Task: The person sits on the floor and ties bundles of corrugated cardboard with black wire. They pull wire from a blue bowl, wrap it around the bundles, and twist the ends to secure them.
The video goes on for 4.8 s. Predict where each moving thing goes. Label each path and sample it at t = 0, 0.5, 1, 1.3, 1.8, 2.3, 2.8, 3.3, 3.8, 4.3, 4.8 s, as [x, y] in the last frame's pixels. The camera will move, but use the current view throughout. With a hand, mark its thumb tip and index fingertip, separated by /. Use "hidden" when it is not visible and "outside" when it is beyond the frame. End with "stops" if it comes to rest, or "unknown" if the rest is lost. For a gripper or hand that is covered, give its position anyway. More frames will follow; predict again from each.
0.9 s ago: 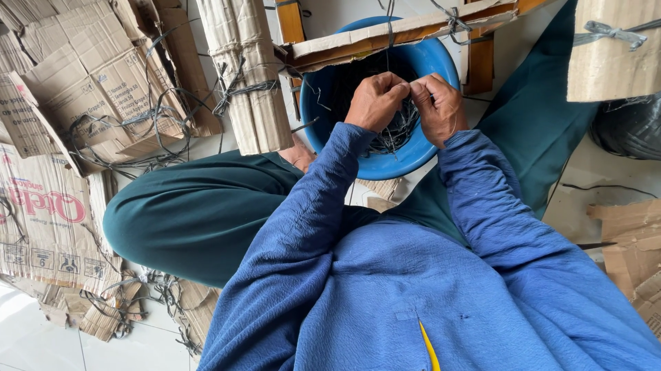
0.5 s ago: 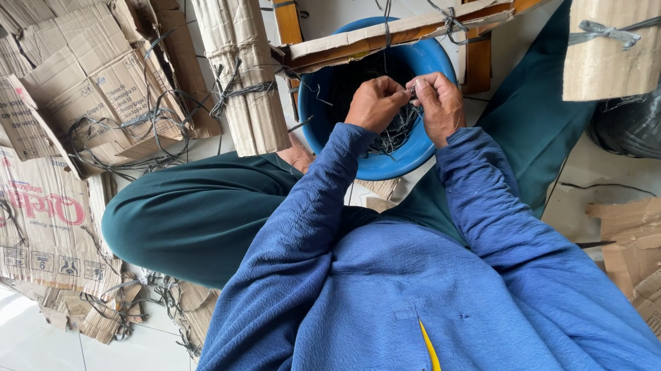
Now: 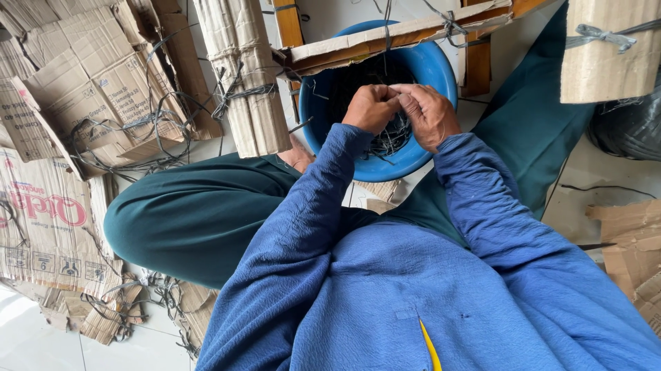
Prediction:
black tying strip: [399, 97] [406, 99] [415, 95] [419, 92] [415, 88] [438, 122] [443, 165] [394, 92] [361, 112] [371, 120] [338, 49]
left hand: [403, 99]/[403, 106] [400, 96]/[401, 105] [405, 94]/[404, 102] [406, 93]/[403, 105] [373, 100]/[368, 119] [423, 181]/[414, 194] [415, 197]/[411, 206] [356, 64]/[359, 67] [340, 38]/[330, 23] [345, 30]/[352, 44] [344, 64]/[352, 65]
right hand: [401, 94]/[393, 88] [414, 86]/[414, 102] [432, 74]/[424, 91] [441, 67]/[431, 85] [475, 60]/[460, 74] [466, 63]/[452, 81] [471, 72]/[459, 74] [408, 97]/[392, 113] [356, 70]/[359, 70] [356, 75]/[361, 82] [343, 112]/[336, 115]

